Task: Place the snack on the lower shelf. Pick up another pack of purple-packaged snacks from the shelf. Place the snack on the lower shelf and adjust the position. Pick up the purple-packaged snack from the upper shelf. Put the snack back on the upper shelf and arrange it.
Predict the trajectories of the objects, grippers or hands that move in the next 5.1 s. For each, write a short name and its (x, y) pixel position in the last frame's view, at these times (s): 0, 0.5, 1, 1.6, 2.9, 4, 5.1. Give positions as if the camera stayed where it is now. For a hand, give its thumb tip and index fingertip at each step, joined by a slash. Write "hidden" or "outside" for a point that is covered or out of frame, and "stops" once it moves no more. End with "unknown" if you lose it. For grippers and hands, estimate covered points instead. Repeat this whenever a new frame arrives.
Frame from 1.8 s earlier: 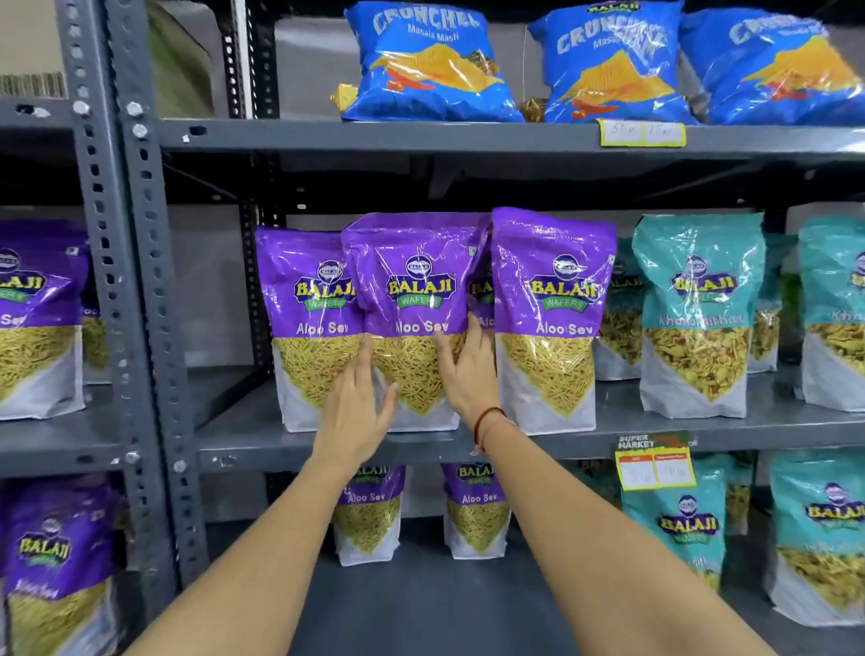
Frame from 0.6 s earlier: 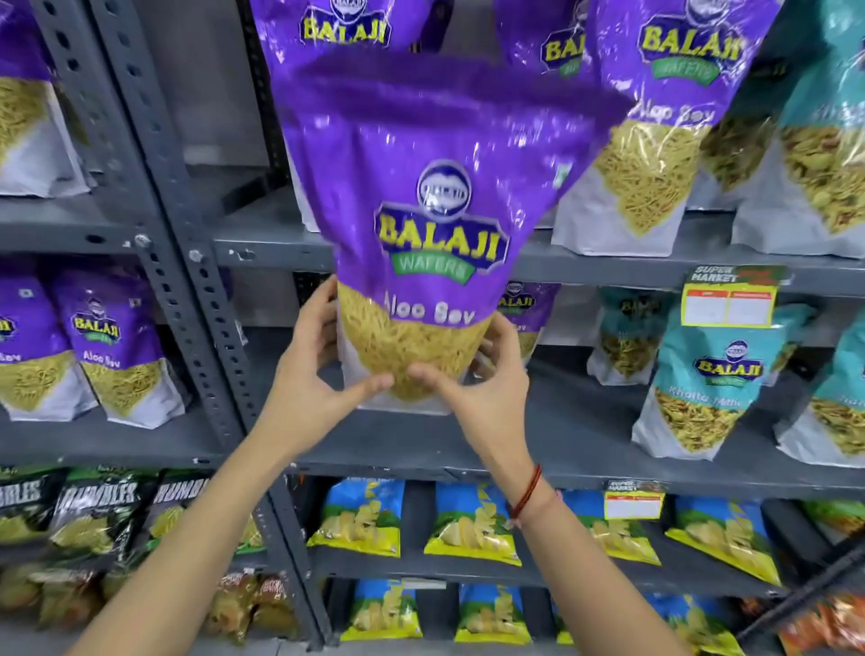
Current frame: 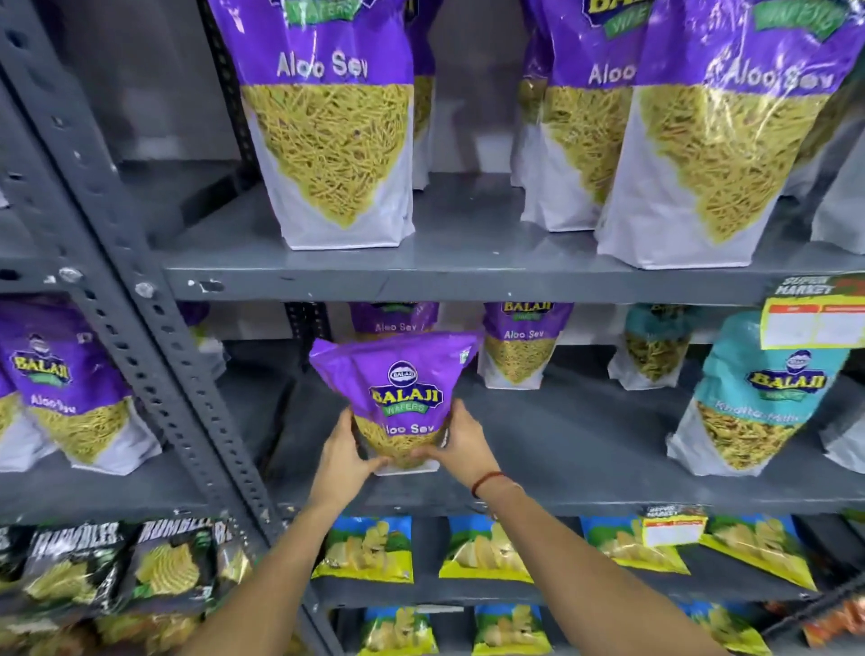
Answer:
purple Balaji Aloo Sev pack: (723, 101) (723, 101) (735, 57) (792, 57) (522, 390) (533, 399) (533, 399)
purple Balaji Aloo Sev pack: (581, 101) (581, 101) (581, 101) (581, 101) (581, 101) (638, 43) (634, 53)
left hand: (394, 462)/(363, 406) (428, 438)/(420, 424) (687, 192)/(643, 117) (703, 300)/(629, 201) (512, 471)/(481, 437) (578, 206)/(539, 150) (592, 240)/(555, 203)
right hand: (410, 453)/(439, 413) (489, 386)/(498, 371) (821, 143)/(836, 141) (776, 251)/(804, 201) (544, 454)/(560, 415) (632, 193)/(697, 146) (625, 229)/(635, 179)

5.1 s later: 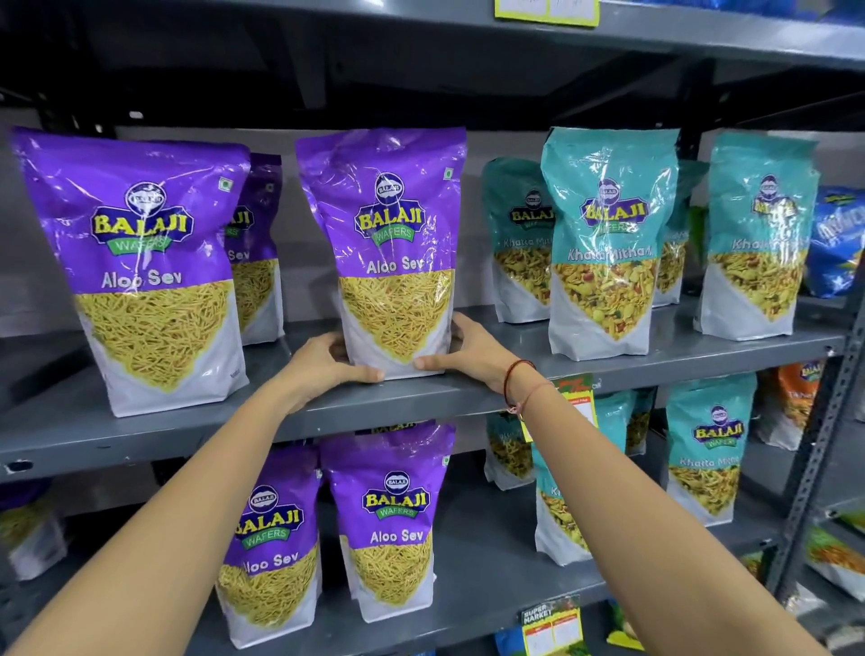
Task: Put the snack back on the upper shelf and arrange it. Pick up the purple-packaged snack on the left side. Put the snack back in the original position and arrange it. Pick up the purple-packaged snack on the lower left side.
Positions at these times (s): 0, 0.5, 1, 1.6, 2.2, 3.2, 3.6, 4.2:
purple Balaji Aloo Sev pack: (268, 541) (268, 541) (268, 541) (268, 541) (268, 541) (261, 539) (249, 542) (238, 544)
purple Balaji Aloo Sev pack: (389, 253) (394, 255) (398, 316) stops
purple Balaji Aloo Sev pack: (146, 271) (146, 271) (157, 276) (163, 274) (174, 334) stops
left hand: (384, 377)/(364, 349) (375, 372)/(349, 331) (143, 382)/(85, 350) (149, 416)/(139, 363) (109, 500)/(102, 475) (236, 643)/(221, 601) (228, 647)/(218, 599) outside/(219, 652)
right hand: (409, 366)/(426, 324) (410, 334)/(447, 309) (197, 367)/(257, 315) (181, 392)/(232, 330) (232, 440)/(243, 435) (261, 635)/(301, 583) (264, 641)/(291, 595) (335, 632)/(351, 625)

